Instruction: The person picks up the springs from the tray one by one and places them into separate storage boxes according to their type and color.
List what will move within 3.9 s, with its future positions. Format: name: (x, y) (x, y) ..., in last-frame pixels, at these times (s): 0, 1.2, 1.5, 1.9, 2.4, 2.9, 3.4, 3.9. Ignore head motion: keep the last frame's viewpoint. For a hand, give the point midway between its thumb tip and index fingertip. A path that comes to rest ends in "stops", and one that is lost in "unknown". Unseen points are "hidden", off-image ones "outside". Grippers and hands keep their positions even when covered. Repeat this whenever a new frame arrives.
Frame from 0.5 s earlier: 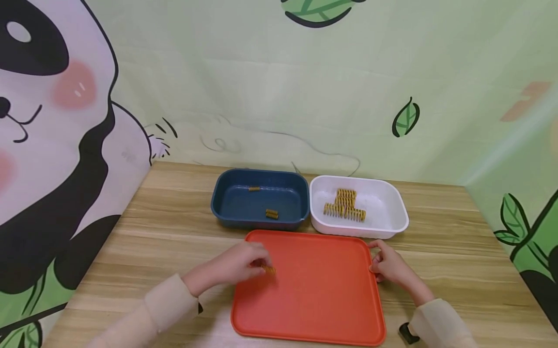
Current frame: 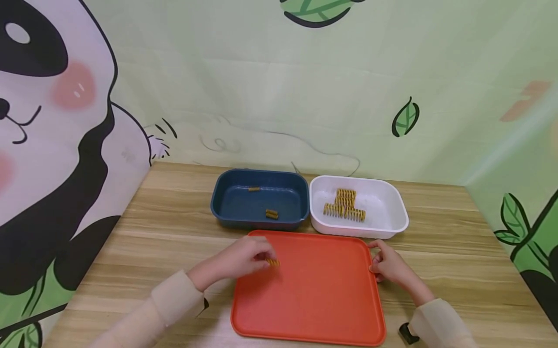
small gold spring: (271, 262) (271, 235) (272, 228) (271, 223) (271, 215) (267, 210) (266, 205) (264, 204)
left hand: (270, 256) (267, 232) (267, 226) (268, 221) (267, 213) (265, 208) (263, 205) (262, 202)

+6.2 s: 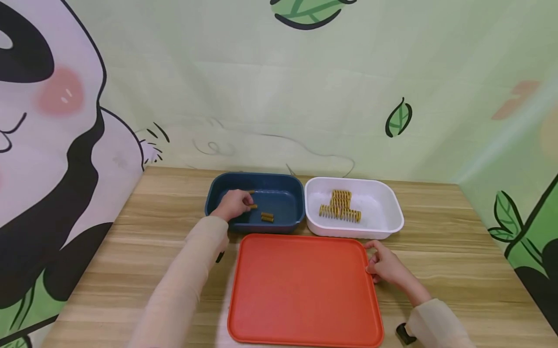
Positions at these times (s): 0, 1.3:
left hand: (250, 204) (242, 187)

